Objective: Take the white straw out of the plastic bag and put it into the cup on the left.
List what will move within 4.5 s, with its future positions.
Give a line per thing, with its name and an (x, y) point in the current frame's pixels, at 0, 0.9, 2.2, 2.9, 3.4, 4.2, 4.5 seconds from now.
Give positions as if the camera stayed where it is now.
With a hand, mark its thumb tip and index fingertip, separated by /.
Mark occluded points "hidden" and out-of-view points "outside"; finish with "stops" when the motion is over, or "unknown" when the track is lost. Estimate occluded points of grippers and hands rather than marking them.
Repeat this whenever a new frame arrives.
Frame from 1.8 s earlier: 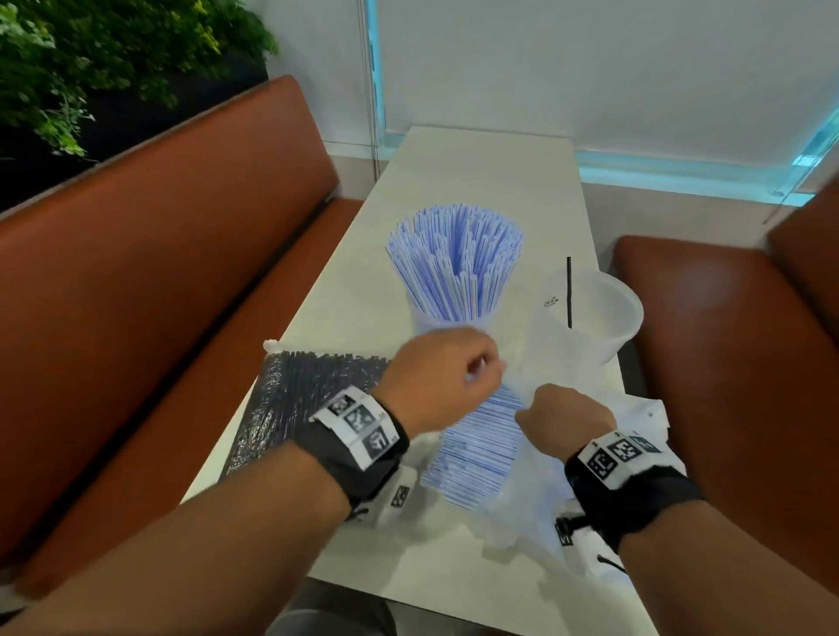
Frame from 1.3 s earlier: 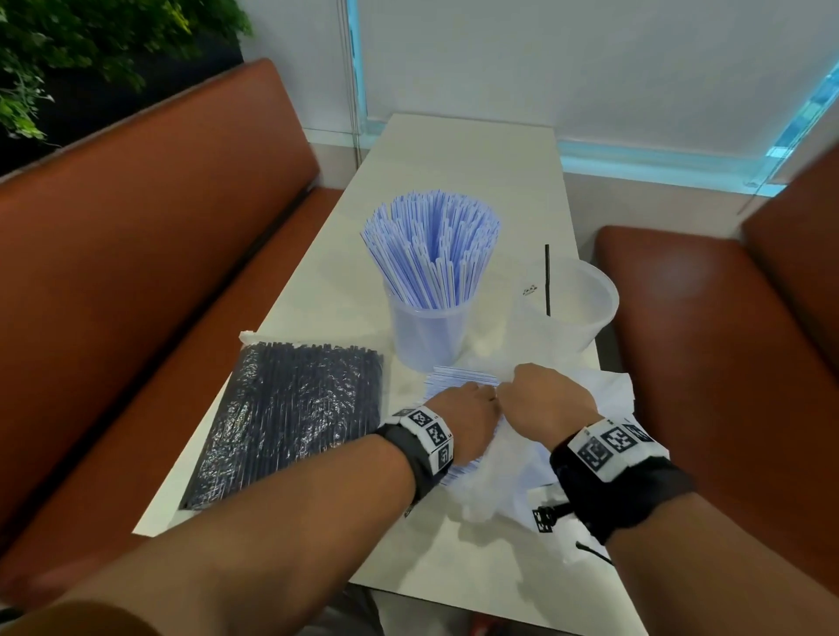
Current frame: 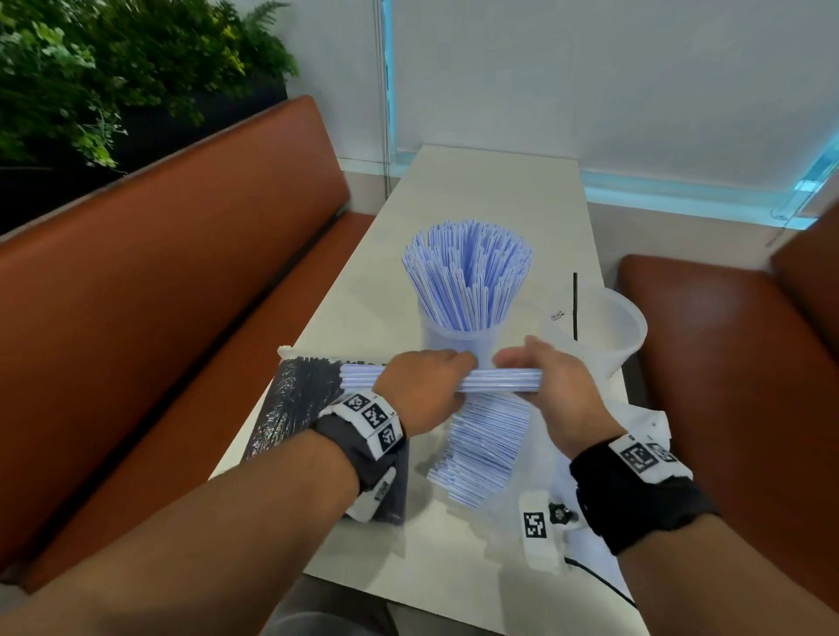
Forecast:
bunch of blue-striped white straws: (443, 379) (462, 285) (423, 240) hidden hidden hidden hidden
clear plastic bag of white straws: (544, 479) (544, 479) (544, 479) (544, 479) (544, 479) (560, 481) (563, 482)
left hand: (460, 392)/(465, 371) (491, 280)/(482, 272) (441, 220)/(430, 230) (490, 261)/(477, 235) (463, 249)/(451, 233) (491, 469)/(517, 430) (503, 428)/(510, 418)
right hand: (533, 337)/(501, 356) (528, 334)/(486, 354) (474, 336)/(478, 342) (473, 334)/(477, 339) (512, 356)/(533, 364) (547, 411)/(548, 421) (539, 404)/(548, 410)

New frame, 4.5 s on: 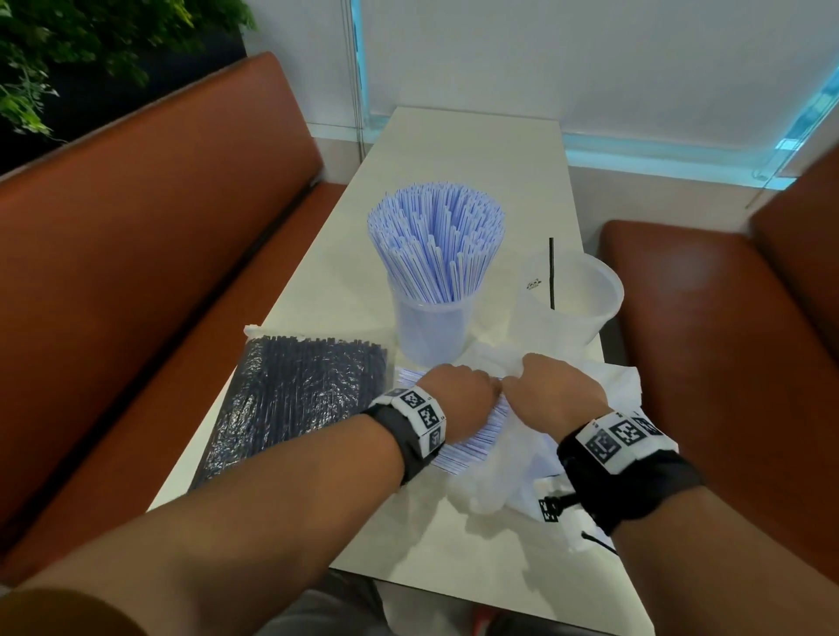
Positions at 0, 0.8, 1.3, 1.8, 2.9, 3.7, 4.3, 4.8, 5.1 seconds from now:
bunch of blue-striped white straws: hidden (399, 358) (414, 351) (446, 304) (428, 269) (374, 181) hidden hidden hidden
clear plastic bag of white straws: (531, 456) (502, 469) stops
left hand: (479, 401)/(486, 390) (370, 359)/(366, 352) (434, 359)/(439, 339) (465, 304)/(468, 296) (438, 235)/(435, 234) (383, 145)/(379, 148) (465, 190)/(415, 124) (471, 237)/(455, 200) (461, 231)/(439, 198)
right hand: (514, 375)/(523, 381) (528, 307)/(497, 308) (517, 301)/(485, 321) (547, 300)/(504, 317) (423, 357)/(441, 364) (448, 305)/(456, 315) (447, 305)/(453, 310) (450, 309)/(453, 306) (450, 307)/(455, 312)

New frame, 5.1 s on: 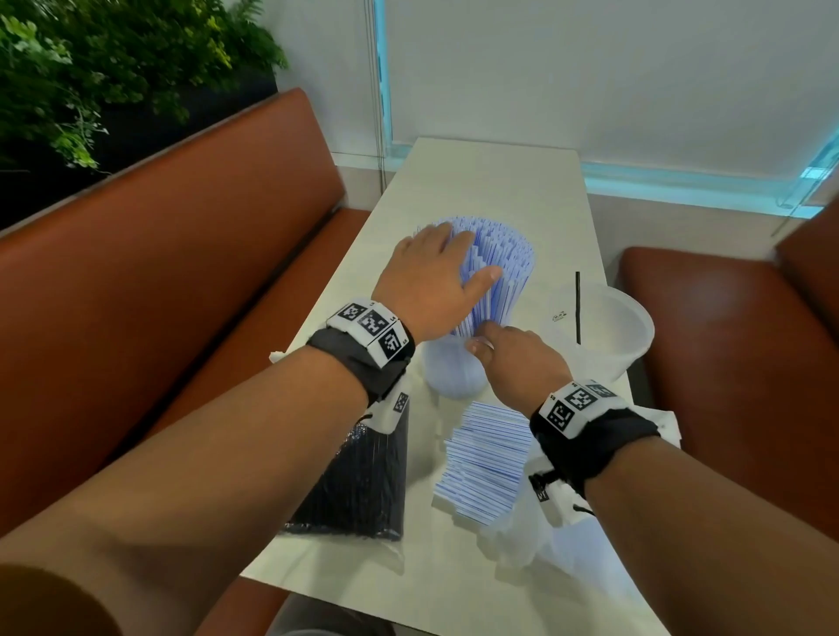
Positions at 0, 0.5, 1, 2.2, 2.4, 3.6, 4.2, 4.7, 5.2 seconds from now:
bunch of blue-striped white straws: hidden hidden hidden (452, 415) (402, 392) (447, 299) (436, 295) (423, 225) (448, 272)
left hand: (490, 267)/(467, 234) (459, 267)/(454, 227) (479, 282)/(456, 244) (442, 412)/(447, 402) (385, 392)/(391, 383) (468, 275)/(457, 273) (453, 261)/(442, 249) (428, 172)/(420, 173) (477, 255)/(460, 252)
right hand: (476, 340)/(481, 344) (475, 338)/(483, 348) (515, 379)/(548, 381) (526, 396)/(532, 372) (526, 394)/(527, 387) (532, 346)/(484, 361) (448, 383)/(469, 397) (474, 345)/(482, 329) (469, 342)/(488, 350)

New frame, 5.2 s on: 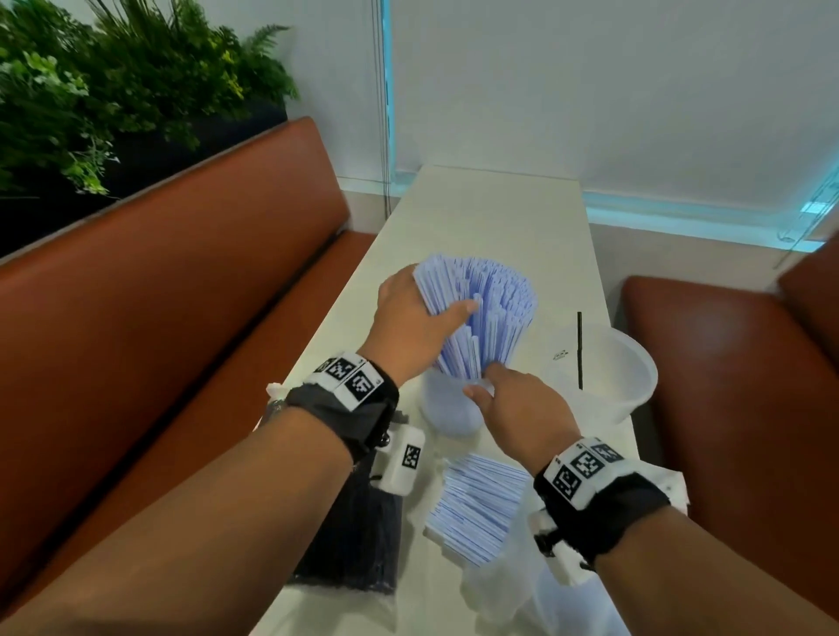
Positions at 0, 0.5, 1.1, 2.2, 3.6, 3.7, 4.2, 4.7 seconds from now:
bunch of blue-striped white straws: hidden hidden hidden hidden hidden hidden (449, 447) (434, 409)
clear plastic bag of white straws: (535, 570) (535, 570) (535, 570) (535, 570) (549, 560) (551, 561) (532, 549) (532, 549)
left hand: (477, 300)/(461, 295) (505, 315)/(486, 272) (503, 328)/(507, 283) (516, 307)/(497, 255) (505, 504)/(508, 489) (508, 496)/(508, 485) (428, 440)/(432, 434) (428, 417)/(433, 406)
right hand: (469, 384)/(487, 391) (470, 382)/(482, 379) (470, 381)/(480, 376) (471, 383)/(483, 384) (534, 454)/(542, 466) (538, 454)/(544, 466) (529, 431)/(529, 408) (511, 365)/(482, 386)

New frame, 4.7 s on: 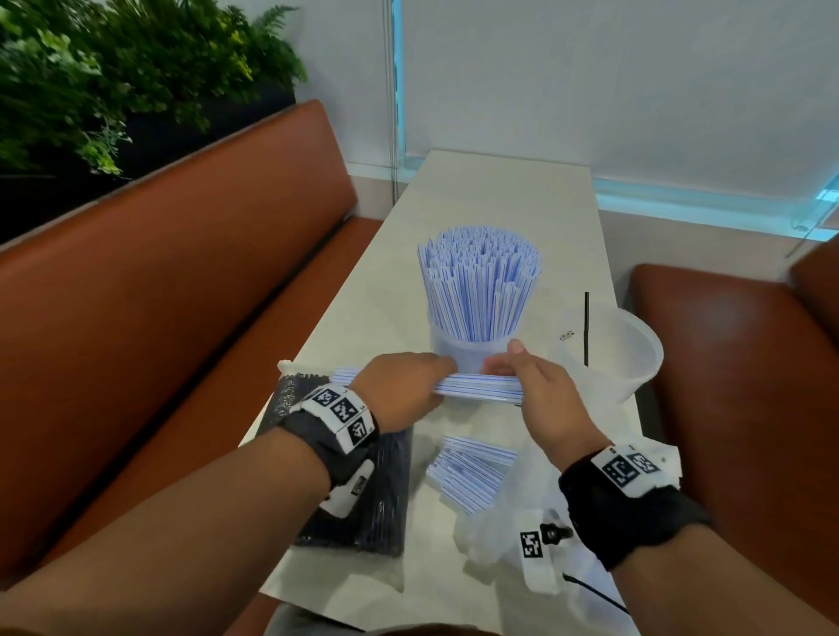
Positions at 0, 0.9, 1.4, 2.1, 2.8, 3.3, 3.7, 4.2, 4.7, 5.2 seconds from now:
bunch of blue-striped white straws: (443, 384) (460, 282) (456, 286) (455, 271) hidden hidden hidden hidden hidden hidden
bunch of blue-striped white straws: hidden hidden hidden hidden hidden hidden hidden hidden (451, 421) (426, 387)
clear plastic bag of white straws: (531, 505) (531, 505) (531, 505) (531, 505) (531, 505) (531, 505) (543, 516) (551, 515) (537, 508) (537, 508)
left hand: (436, 392)/(441, 382) (486, 263)/(479, 260) (473, 252)/(466, 241) (475, 245)/(467, 250) (510, 280)/(499, 234) (509, 297)/(498, 257) (498, 468)/(500, 445) (490, 485)/(505, 463) (431, 416)/(438, 412) (410, 393)/(412, 382)
right hand: (520, 340)/(491, 361) (547, 336)/(499, 350) (467, 373)/(482, 386) (486, 344)/(493, 359) (487, 346)/(486, 350) (500, 375)/(521, 379) (535, 437)/(540, 440) (545, 432)/(544, 440) (542, 425)/(547, 421) (526, 341)/(511, 357)

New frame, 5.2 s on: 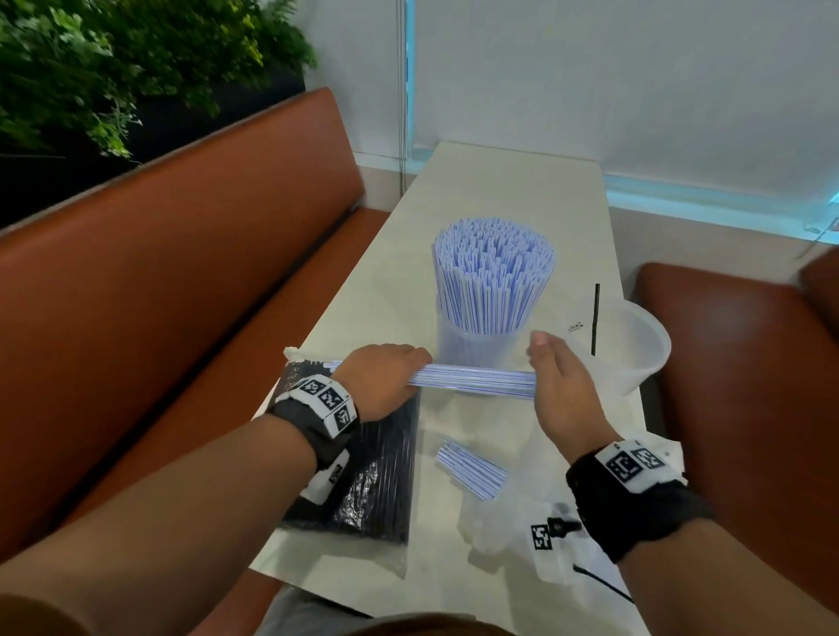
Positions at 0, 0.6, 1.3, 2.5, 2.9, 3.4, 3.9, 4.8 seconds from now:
bunch of blue-striped white straws: (433, 376) (466, 282) (457, 264) (475, 249) (476, 265) hidden hidden hidden
left hand: (415, 383)/(418, 372) (493, 292)/(487, 284) (487, 257)/(472, 252) (496, 225)/(484, 235) (517, 225)/(466, 172) (536, 264)/(507, 207) (508, 291)/(504, 234) (504, 478)/(507, 459)
right hand: (535, 333)/(519, 349) (572, 327)/(530, 347) (487, 348)/(495, 325) (492, 337)/(498, 346) (491, 339)/(500, 350) (493, 339)/(495, 342) (496, 343)/(500, 351) (536, 396)/(568, 396)

